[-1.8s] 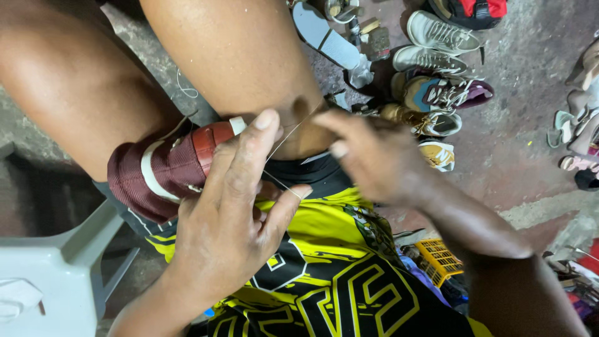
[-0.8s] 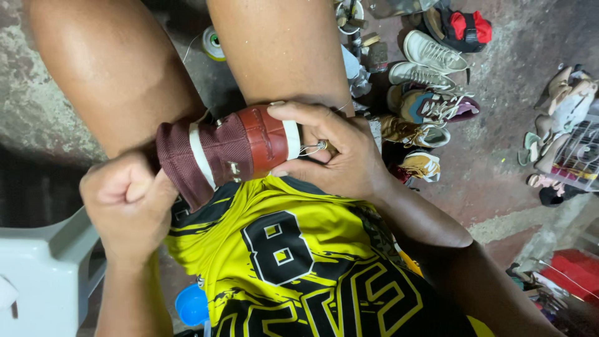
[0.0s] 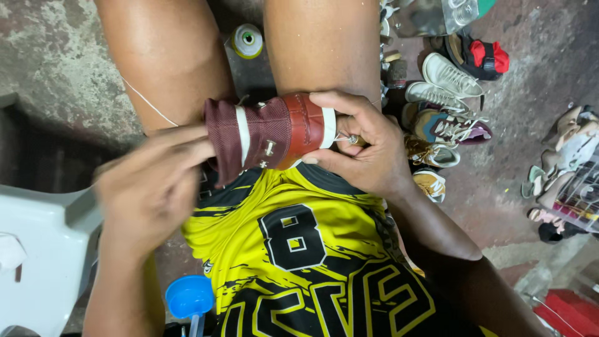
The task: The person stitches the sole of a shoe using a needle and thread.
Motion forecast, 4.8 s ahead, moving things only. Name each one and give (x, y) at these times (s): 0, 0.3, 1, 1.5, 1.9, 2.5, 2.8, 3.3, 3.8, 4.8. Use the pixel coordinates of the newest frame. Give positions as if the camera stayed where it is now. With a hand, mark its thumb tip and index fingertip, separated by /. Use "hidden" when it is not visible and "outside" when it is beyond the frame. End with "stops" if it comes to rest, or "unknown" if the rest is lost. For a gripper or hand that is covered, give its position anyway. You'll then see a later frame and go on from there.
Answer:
maroon shoe with white sole: (270, 136) (265, 143) (234, 141) (234, 143) (238, 157) (246, 133) (226, 130) (224, 138) (221, 132) (256, 132)
stitching awl with wooden handle: (353, 139) (350, 146) (333, 155) (398, 116) (362, 114) (358, 128) (362, 121) (274, 171) (276, 161) (311, 145)
white thread: (341, 138) (338, 143) (310, 151) (356, 130) (184, 101) (378, 83) (315, 127) (362, 122) (341, 107) (329, 103)
left hand: (181, 165)/(197, 144) (249, 160)/(247, 140) (237, 154)/(232, 136) (236, 165)/(233, 125) (239, 172)/(227, 140) (265, 182)/(256, 142) (200, 138)/(198, 105) (192, 145)/(195, 106) (202, 152)/(192, 110) (297, 169)/(276, 125)
right hand: (309, 160)/(320, 96) (307, 166)/(313, 104) (314, 168)/(321, 140) (402, 107)/(387, 124) (357, 129)/(348, 145) (367, 106)/(334, 134) (374, 129)/(364, 111) (287, 171)/(261, 153) (296, 169)/(269, 146) (338, 165)/(315, 140)

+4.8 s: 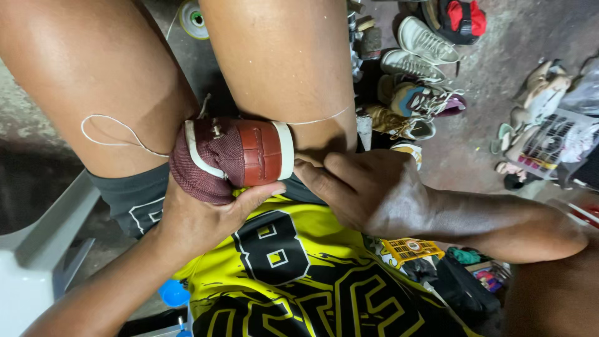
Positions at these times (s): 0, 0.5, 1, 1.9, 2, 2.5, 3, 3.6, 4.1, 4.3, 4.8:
maroon shoe with white sole: (234, 157) (232, 147) (255, 163) (270, 153) (274, 157) (254, 161) (244, 162) (227, 160) (223, 167) (226, 168) (216, 169)
stitching awl with wooden handle: (298, 167) hidden hidden (363, 146) (366, 152) (331, 166) hidden hidden hidden hidden hidden
white thread: (316, 121) (319, 123) (186, 201) (230, 190) (234, 193) (324, 120) (331, 114) (323, 108) (316, 111) (312, 113) (320, 152)
left hand: (284, 194)/(257, 150) (280, 184)/(257, 144) (183, 238)/(167, 210) (213, 204)/(201, 194) (205, 213)/(196, 206) (232, 183)/(240, 172) (242, 176)/(240, 147) (230, 167)/(230, 140) (227, 183)/(221, 162) (228, 186)/(226, 161) (184, 201)/(197, 186)
right hand: (328, 186)/(302, 162) (305, 166)/(293, 161) (330, 165)/(325, 162) (341, 162)/(337, 153) (343, 165)/(338, 157) (338, 169)/(324, 162) (331, 172)/(322, 164) (321, 171)/(311, 160) (305, 182)/(327, 168) (306, 179)/(342, 162) (346, 149)/(386, 140)

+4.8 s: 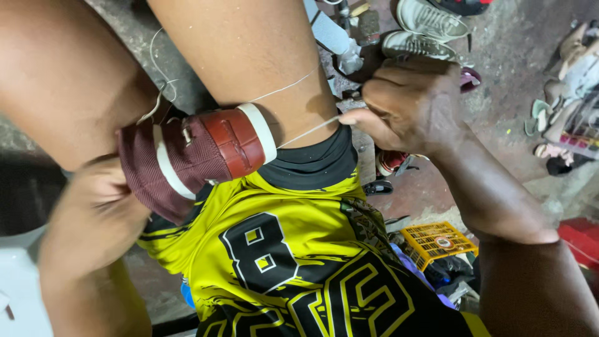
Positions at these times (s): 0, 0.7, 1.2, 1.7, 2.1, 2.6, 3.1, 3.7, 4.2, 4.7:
maroon shoe with white sole: (198, 154) (186, 153) (184, 130) (189, 113) (180, 107) (171, 145) (163, 151) (202, 132) (207, 142) (222, 137)
stitching awl with wooden handle: hidden hidden hidden (397, 44) (338, 136) (307, 162) (316, 158) (327, 152) (297, 135) (309, 129)
white thread: (307, 132) (285, 86) (278, 84) (288, 73) (230, 145) (281, 175) (308, 131) (290, 151) (285, 143) (142, 164)
left hand: (168, 186)/(180, 171) (291, 162)/(283, 152) (233, 180)/(228, 151) (207, 166)/(201, 133) (210, 148)/(208, 110) (276, 190)/(267, 104) (289, 194)/(257, 94) (180, 178)/(170, 156) (188, 165)/(187, 149) (90, 169)/(116, 166)
right hand: (333, 126)/(378, 113) (312, 200)/(339, 155) (391, 16)/(387, 21) (382, 34)/(388, 32) (309, 163)/(304, 107) (276, 187)/(275, 170) outside (323, 148)/(301, 111) (257, 165)/(246, 92) (270, 160)/(267, 87)

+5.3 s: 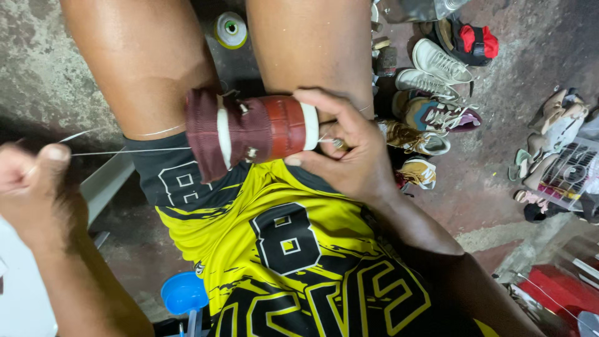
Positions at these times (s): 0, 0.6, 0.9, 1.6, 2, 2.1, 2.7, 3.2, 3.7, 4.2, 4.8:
maroon shoe with white sole: (253, 131) (255, 142) (240, 139) (227, 144) (228, 151) (230, 157) (238, 153) (210, 140) (198, 149) (203, 143) (233, 129)
stitching awl with wooden handle: (337, 143) (341, 146) (350, 160) (399, 122) (373, 125) (358, 132) (365, 135) (379, 111) (229, 184) (240, 177) (300, 156)
white thread: (131, 151) (151, 136) (315, 146) (347, 143) (166, 124) (163, 132) (168, 131) (312, 141) (355, 124) (350, 113) (311, 99)
left hand: (85, 133)/(64, 145) (229, 166)/(240, 138) (240, 159)/(236, 132) (217, 174)/(217, 124) (231, 172)/(227, 129) (233, 178)/(230, 138) (229, 191)/(225, 154) (142, 142)/(162, 100) (129, 155)/(163, 107) (149, 153)/(165, 105) (275, 176)/(256, 138)
right hand: (294, 163)/(304, 96) (300, 168)/(306, 101) (324, 187)/(346, 97) (389, 130)/(377, 147) (369, 139)/(360, 157) (353, 145)/(345, 161) (375, 116)/(354, 143) (382, 121)/(376, 97) (257, 186)/(229, 171) (273, 185)/(240, 164) (330, 172)/(309, 152)

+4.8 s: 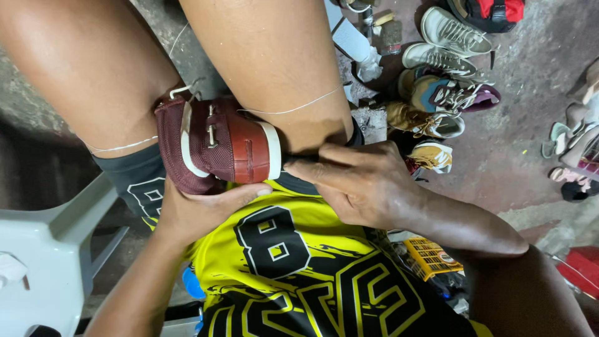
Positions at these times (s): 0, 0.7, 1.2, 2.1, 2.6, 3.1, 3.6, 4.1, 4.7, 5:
maroon shoe with white sole: (218, 147) (237, 143) (243, 145) (275, 145) (283, 141) (288, 143) (298, 144) (269, 151) (252, 147) (250, 148)
stitching awl with wooden handle: (286, 168) hidden hidden (388, 132) (390, 126) (389, 127) (394, 129) (379, 133) hidden hidden
white thread: (295, 109) (317, 120) (315, 117) (135, 171) (142, 166) (139, 171) (244, 182) (204, 197) (325, 111) (335, 109)
left hand: (265, 189)/(243, 153) (275, 184)/(260, 158) (271, 198)/(255, 160) (242, 176)/(229, 165) (253, 170)/(244, 156) (255, 173)/(257, 154) (217, 196)/(215, 192) (118, 205)/(144, 216) (245, 165)/(247, 160) (253, 163)/(249, 136)
right hand: (320, 181)/(295, 163) (307, 166)/(286, 153) (316, 160)/(309, 156) (363, 142)/(356, 136) (364, 140)/(358, 131) (371, 139)/(365, 130) (372, 143)/(363, 132) (352, 151)/(348, 145) (335, 156)/(323, 149) (335, 158)/(321, 149)

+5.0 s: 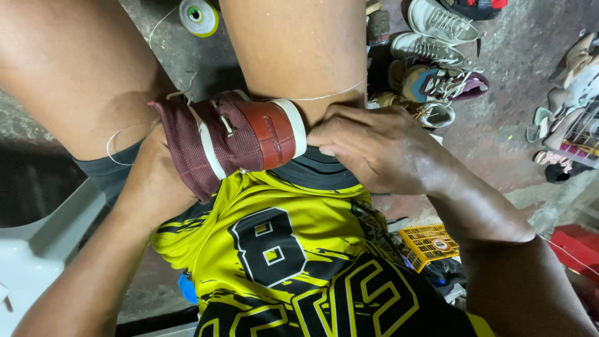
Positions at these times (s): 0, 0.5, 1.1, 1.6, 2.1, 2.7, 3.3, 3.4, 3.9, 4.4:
maroon shoe with white sole: (232, 140) (217, 143) (210, 144) (212, 142) (198, 146) (190, 157) (206, 118) (206, 114) (196, 145) (191, 156)
stitching awl with wooden handle: hidden hidden hidden hidden hidden hidden (430, 30) (422, 47) (376, 146) (463, 34)
white thread: (323, 95) (313, 92) (309, 89) (301, 93) (312, 132) (300, 142) (296, 92) (289, 144) (315, 157) (319, 121)
left hand: (237, 156)/(231, 127) (232, 161)/(225, 130) (223, 155)/(216, 116) (222, 162)/(210, 122) (179, 177)/(178, 166) (287, 173)/(298, 151) (227, 170)/(211, 135) (212, 170)/(196, 134) (281, 182)/(311, 120) (309, 207)/(299, 98)
right hand: (324, 149)/(309, 140) (316, 147)/(308, 140) (298, 166)/(307, 144) (291, 157)/(337, 134) (334, 125)/(379, 110) (311, 161)/(355, 140) (431, 36)/(431, 38) (470, 10)/(481, 16) (340, 156)/(340, 156) (454, 24)/(457, 38)

